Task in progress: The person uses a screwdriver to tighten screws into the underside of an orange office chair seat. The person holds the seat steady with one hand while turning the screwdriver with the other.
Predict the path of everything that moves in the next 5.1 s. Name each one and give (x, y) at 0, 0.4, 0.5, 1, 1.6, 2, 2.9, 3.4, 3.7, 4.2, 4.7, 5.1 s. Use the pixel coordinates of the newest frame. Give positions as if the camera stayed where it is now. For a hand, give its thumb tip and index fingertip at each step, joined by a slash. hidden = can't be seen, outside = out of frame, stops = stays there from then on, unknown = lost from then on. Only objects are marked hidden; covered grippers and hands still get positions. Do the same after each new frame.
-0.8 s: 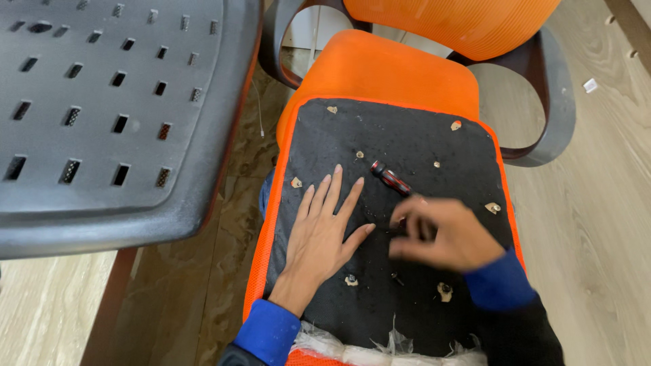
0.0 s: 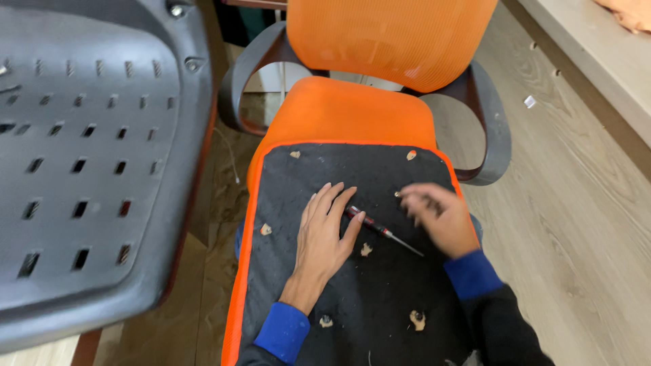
left hand: (360, 216)/(351, 189) (384, 203)/(378, 186) stops
right hand: (411, 204)/(406, 198) (420, 159)/(423, 154) (417, 156)/(422, 152) (416, 156)/(423, 154) (415, 157)/(423, 155) (420, 158)/(427, 156) (417, 156)/(422, 153) (414, 156)/(420, 154) (414, 158)/(419, 152) (410, 158)/(421, 151) (411, 157)/(417, 153) (415, 157)/(420, 150)

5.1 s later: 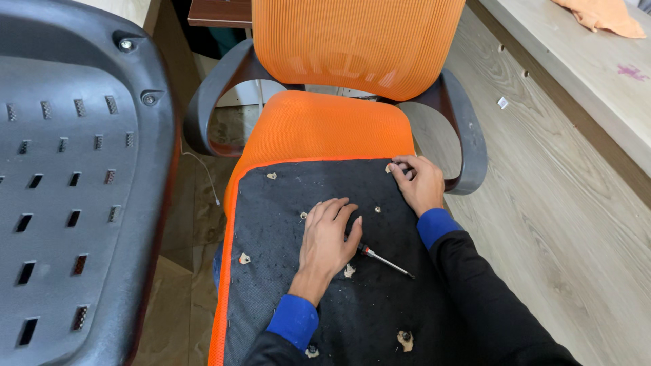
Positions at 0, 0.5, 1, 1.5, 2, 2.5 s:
red and black screwdriver: (377, 257) (377, 257) (377, 257) (363, 242) (429, 186) (432, 186)
left hand: (359, 221)/(354, 208) (359, 221)/(353, 208) (360, 220)/(354, 206) (355, 215)/(354, 203) (375, 197)/(365, 171) (404, 180)/(404, 159)
right hand: (393, 167)/(397, 159) (393, 171)/(400, 156) (397, 203)/(394, 185) (349, 248)/(362, 234) (437, 177)/(422, 171) (440, 174)/(426, 165)

